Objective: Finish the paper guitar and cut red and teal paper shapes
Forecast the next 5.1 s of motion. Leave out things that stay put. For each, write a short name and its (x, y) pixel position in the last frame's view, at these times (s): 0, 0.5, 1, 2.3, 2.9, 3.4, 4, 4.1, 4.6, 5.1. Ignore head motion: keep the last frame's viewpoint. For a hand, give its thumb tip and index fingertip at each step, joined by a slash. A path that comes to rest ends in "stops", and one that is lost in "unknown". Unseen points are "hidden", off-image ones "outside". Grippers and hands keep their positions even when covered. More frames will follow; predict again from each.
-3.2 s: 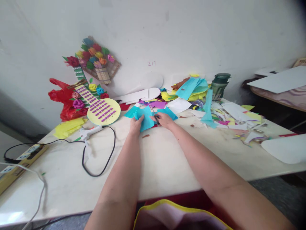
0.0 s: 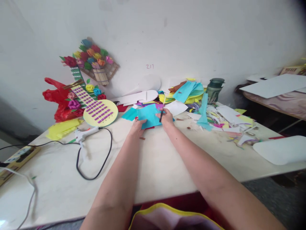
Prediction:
black-handled scissors: (162, 111) (158, 114) (158, 114) (151, 122) stops
creased teal paper sheet: (149, 116) (150, 117) (147, 116) (135, 113) (135, 113) (135, 114) (138, 114) stops
left hand: (149, 117)/(145, 114) (153, 117)/(151, 117) (149, 118)/(146, 117) (138, 113)/(136, 113) (138, 113)/(136, 113) (138, 114)/(136, 113) (141, 114)/(140, 114) stops
right hand: (157, 112)/(159, 110) (152, 114)/(156, 112) (151, 115)/(155, 112) (144, 126)/(151, 126) stops

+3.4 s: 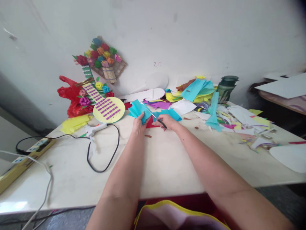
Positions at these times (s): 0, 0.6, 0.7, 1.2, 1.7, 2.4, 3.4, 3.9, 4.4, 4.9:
creased teal paper sheet: (142, 111) (145, 112) (145, 111) (144, 112) (146, 112) (146, 112) (148, 112) stops
left hand: (144, 111)/(143, 111) (148, 112)/(147, 112) (148, 112)/(146, 112) (146, 112)/(144, 112) (148, 112)/(147, 112) (148, 111)/(147, 112) (150, 111)/(148, 112) (150, 110)/(149, 111) (150, 112)/(149, 112) (152, 112)/(150, 112)
right hand: (152, 125)/(158, 123) (152, 123)/(159, 123) (152, 124)/(159, 123) (152, 124)/(158, 123) (151, 122)/(158, 123) (151, 122)/(157, 122) (152, 119)/(158, 121) stops

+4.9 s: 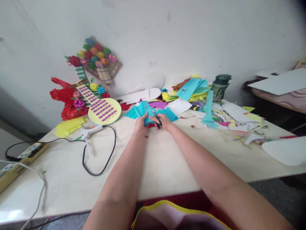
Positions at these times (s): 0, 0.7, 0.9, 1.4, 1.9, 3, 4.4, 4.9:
black-handled scissors: (155, 117) (156, 116) (157, 116) (156, 116) (157, 116) (156, 116) (167, 109) (179, 103)
creased teal paper sheet: (145, 112) (145, 111) (145, 111) (145, 111) (145, 111) (144, 111) (153, 113) (150, 113)
left hand: (148, 112)/(146, 112) (148, 111)/(146, 112) (148, 112)/(146, 112) (148, 111)/(147, 112) (149, 111)/(147, 112) (147, 111)/(145, 113) (154, 115)/(148, 118) (153, 115)/(149, 117)
right hand: (148, 118)/(154, 121) (149, 117)/(155, 118) (150, 117)/(154, 118) (149, 116)/(155, 119) (149, 117)/(155, 119) (149, 117)/(156, 119) (162, 111)/(162, 106) (178, 107)/(178, 104)

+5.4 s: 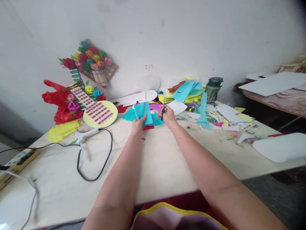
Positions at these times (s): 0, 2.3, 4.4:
black-handled scissors: (163, 110) hidden (151, 121)
creased teal paper sheet: (143, 113) (144, 116) (134, 115)
left hand: (148, 115)/(144, 114) (148, 117)/(146, 115) (137, 113)/(137, 112)

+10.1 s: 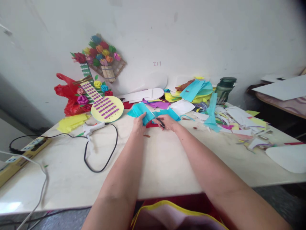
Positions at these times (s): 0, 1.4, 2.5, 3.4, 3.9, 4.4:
black-handled scissors: (157, 119) (157, 116) (166, 119) (168, 124) stops
creased teal paper sheet: (143, 113) (144, 113) (146, 111) (153, 116) (150, 110) (154, 120)
left hand: (147, 112)/(144, 110) (148, 112)/(145, 110) (149, 110)/(147, 108) (140, 109)/(144, 112) (146, 110)/(146, 111) (143, 109)/(146, 109)
right hand: (152, 123)/(157, 124) (153, 117)/(158, 123) (167, 120)/(169, 117) (164, 112)/(167, 114) (162, 107)/(160, 111) (161, 114)/(163, 115)

